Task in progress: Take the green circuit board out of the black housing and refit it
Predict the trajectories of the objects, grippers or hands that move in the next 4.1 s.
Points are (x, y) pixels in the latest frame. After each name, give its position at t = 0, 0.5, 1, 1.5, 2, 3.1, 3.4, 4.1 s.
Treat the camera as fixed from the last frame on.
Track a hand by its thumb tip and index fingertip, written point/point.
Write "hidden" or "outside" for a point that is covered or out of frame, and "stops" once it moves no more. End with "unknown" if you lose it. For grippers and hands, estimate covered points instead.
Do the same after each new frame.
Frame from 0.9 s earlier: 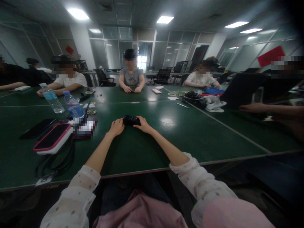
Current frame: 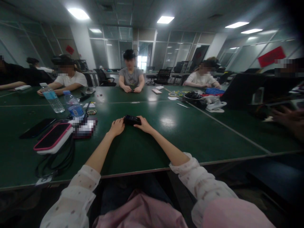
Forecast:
black housing: (132, 120) (132, 120) (136, 114) (143, 116) (142, 116) (141, 116) (142, 115) (131, 121)
right hand: (135, 126)/(136, 118) (135, 126)/(135, 117) (137, 119)/(140, 113) (143, 120)/(147, 113) (145, 114)/(146, 111) (142, 118)/(144, 112) (145, 119)/(146, 112) (133, 126)/(132, 116)

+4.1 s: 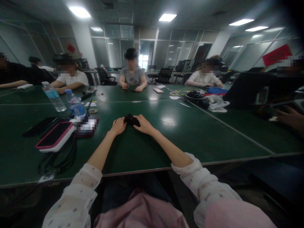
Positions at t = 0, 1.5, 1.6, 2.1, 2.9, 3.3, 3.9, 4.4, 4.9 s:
black housing: (133, 120) (134, 118) (134, 118) (134, 118) (135, 116) (143, 110) (146, 114) stops
right hand: (135, 125)/(133, 115) (138, 124)/(137, 115) (138, 124)/(137, 116) (138, 124)/(137, 115) (138, 120)/(139, 112) (145, 116)/(148, 108) (147, 117)/(152, 111) (147, 118)/(151, 112) (146, 118)/(150, 113)

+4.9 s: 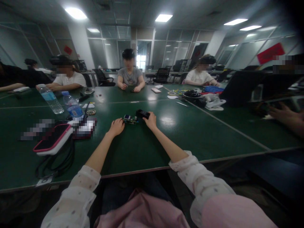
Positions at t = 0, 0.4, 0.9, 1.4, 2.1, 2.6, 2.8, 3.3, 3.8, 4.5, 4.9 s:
black housing: (143, 115) (137, 111) (132, 118) (131, 119) (131, 119) (131, 119) (131, 120) (131, 119) (131, 119) (137, 111) (144, 114)
right hand: (144, 118)/(148, 113) (138, 116)/(142, 109) (135, 123)/(135, 115) (135, 124)/(135, 116) (135, 124)/(135, 117) (135, 124)/(135, 117) (135, 124)/(135, 116) (135, 124)/(135, 116) (135, 124)/(135, 116) (138, 116)/(141, 110) (145, 118)/(148, 112)

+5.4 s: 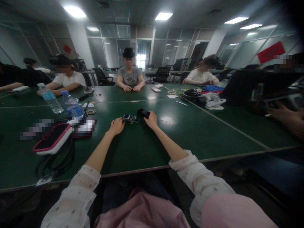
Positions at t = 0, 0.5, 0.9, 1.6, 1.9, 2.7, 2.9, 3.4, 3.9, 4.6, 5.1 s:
black housing: (144, 114) (144, 114) (139, 109) (131, 119) (131, 118) (132, 118) (132, 117) (137, 110) (145, 113) stops
right hand: (145, 118)/(149, 112) (145, 117)/(149, 112) (141, 114)/(145, 108) (134, 124)/(134, 116) (134, 124)/(134, 115) (135, 122)/(135, 115) (135, 121)/(135, 114) (139, 115)/(142, 108) (146, 118)/(151, 110) stops

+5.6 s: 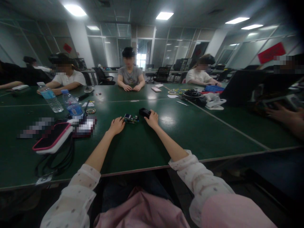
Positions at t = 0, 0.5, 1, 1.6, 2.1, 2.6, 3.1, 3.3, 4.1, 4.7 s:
black housing: (145, 113) (145, 113) (146, 113) (146, 113) (146, 113) (145, 113) (136, 111) (133, 114) (131, 119) (131, 118)
right hand: (146, 117)/(151, 110) (146, 117)/(151, 111) (147, 117)/(151, 111) (147, 117)/(151, 111) (146, 117)/(150, 111) (147, 117)/(150, 111) (139, 115)/(141, 108) (136, 118)/(137, 109) (134, 123)/(133, 114) (134, 124)/(133, 114)

